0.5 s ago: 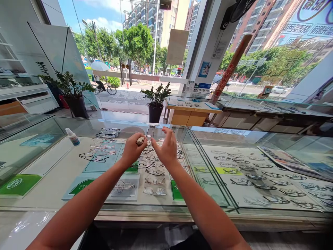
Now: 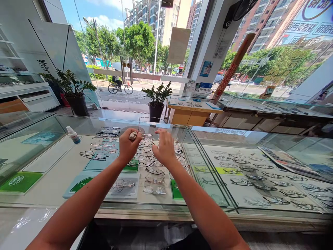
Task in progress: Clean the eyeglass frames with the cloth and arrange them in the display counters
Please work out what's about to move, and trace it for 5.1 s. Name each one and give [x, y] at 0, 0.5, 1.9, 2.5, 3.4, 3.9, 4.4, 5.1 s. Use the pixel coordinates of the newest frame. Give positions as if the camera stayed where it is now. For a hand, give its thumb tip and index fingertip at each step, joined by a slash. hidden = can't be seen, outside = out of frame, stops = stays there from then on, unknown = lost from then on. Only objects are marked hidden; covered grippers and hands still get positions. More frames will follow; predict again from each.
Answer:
thin-framed eyeglasses with tag: [145, 133] [147, 132] [165, 128] [165, 127] [165, 129] [162, 129] [157, 131] [148, 136]
beige cleaning cloth: [133, 136] [138, 138] [159, 176] [151, 178] stops
small spray bottle: [73, 135] [73, 135] [73, 135] [73, 135] [95, 128] [106, 124] [134, 134] [134, 136]
left hand: [140, 133]/[138, 138] [145, 136]/[144, 139] [163, 183]/[162, 183] [139, 130]/[138, 134] unknown
right hand: [156, 145]/[154, 134] [141, 149]/[143, 135] [157, 132]/[158, 127] [160, 131]/[161, 126] [158, 132]/[158, 127] [157, 132]/[157, 128] [152, 136]/[151, 134] [148, 140]/[145, 142]

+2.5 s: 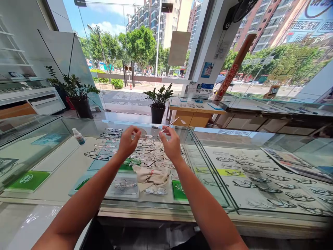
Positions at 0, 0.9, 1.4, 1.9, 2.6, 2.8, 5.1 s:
thin-framed eyeglasses with tag: [165, 128] [165, 130] [163, 130] [157, 132] [149, 137] [148, 138] [154, 130]
small spray bottle: [79, 137] [100, 130] [111, 126] [137, 135] [134, 137] [137, 137] hidden
right hand: [160, 132]/[161, 127] [159, 133]/[159, 128] [158, 133]/[158, 129] [152, 137]/[152, 135] [149, 141]/[146, 142] [148, 142]/[144, 144] [159, 132]/[153, 133]

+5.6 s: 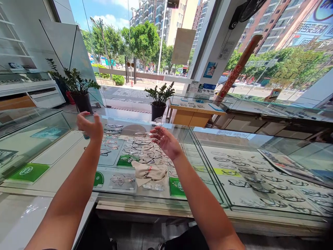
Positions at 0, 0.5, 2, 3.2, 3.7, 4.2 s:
thin-framed eyeglasses with tag: [156, 127] [166, 122] [163, 124] [160, 126] [159, 126] [154, 128]
beige cleaning cloth: [149, 172] [149, 172] [151, 156] [152, 148] [150, 149] [149, 149]
left hand: [95, 115]/[90, 115] [157, 148]/[151, 154] [152, 138]/[154, 142] [150, 141]/[154, 139] [150, 142]/[154, 135] [150, 138]/[153, 140]
right hand: [161, 127]/[156, 129] [169, 123]/[164, 124] [168, 123]/[163, 125] [163, 129]/[156, 129] [162, 129]/[156, 129] [157, 132]/[150, 130]

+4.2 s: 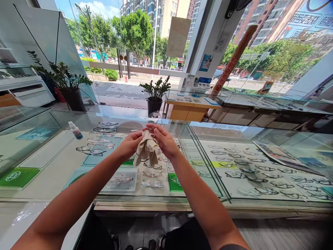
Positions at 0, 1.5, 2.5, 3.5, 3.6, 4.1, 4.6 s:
thin-framed eyeglasses with tag: [151, 125] [133, 118] [144, 124] [152, 133] stops
beige cleaning cloth: [146, 148] [139, 135] [145, 139] [149, 149] [149, 149] [146, 147] [148, 145]
left hand: [147, 135]/[150, 137] [136, 124]/[134, 129] [145, 130]/[143, 134] [152, 143]/[157, 143] [152, 142]/[156, 143] [151, 138]/[152, 137] [149, 137]/[152, 139]
right hand: [154, 128]/[147, 127] [160, 136]/[161, 140] [157, 130]/[153, 131] [153, 130]/[150, 133] [153, 129]/[149, 132] [150, 130]/[144, 133] [152, 129]/[148, 130]

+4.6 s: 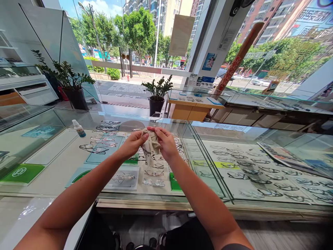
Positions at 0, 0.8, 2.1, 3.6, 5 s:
thin-framed eyeglasses with tag: [152, 131] [151, 129] [147, 133] [147, 134] [146, 131]
beige cleaning cloth: [150, 144] [150, 140] [142, 145] [142, 148] [146, 143]
left hand: [151, 136]/[154, 138] [147, 128]/[148, 135] [149, 133]/[147, 134] [150, 134]/[145, 130] [146, 133]/[147, 132]
right hand: [154, 128]/[150, 129] [157, 126]/[154, 129] [148, 139]/[147, 145] [146, 142]/[144, 147] [150, 137]/[152, 144]

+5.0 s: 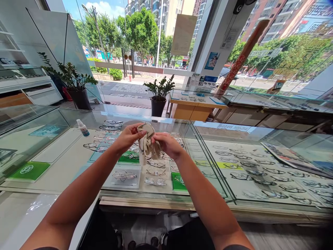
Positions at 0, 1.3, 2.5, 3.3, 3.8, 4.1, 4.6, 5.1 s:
thin-framed eyeglasses with tag: [148, 131] [162, 126] [163, 124] [160, 128] [155, 130] [153, 132] [155, 135] [154, 137]
beige cleaning cloth: [148, 142] [152, 158] [159, 180] stops
left hand: [148, 132]/[149, 132] [156, 144]/[153, 147] [164, 173]/[159, 173] [157, 145]/[155, 147] [145, 131]/[144, 135] [143, 131]/[141, 135] [154, 141]/[149, 126] [155, 143]/[146, 133]
right hand: [152, 136]/[154, 143] [172, 122]/[170, 129] [172, 122]/[170, 129] [172, 122]/[170, 129] [166, 128]/[166, 135] [162, 134]/[163, 142] [161, 139]/[164, 148] [158, 141]/[162, 150]

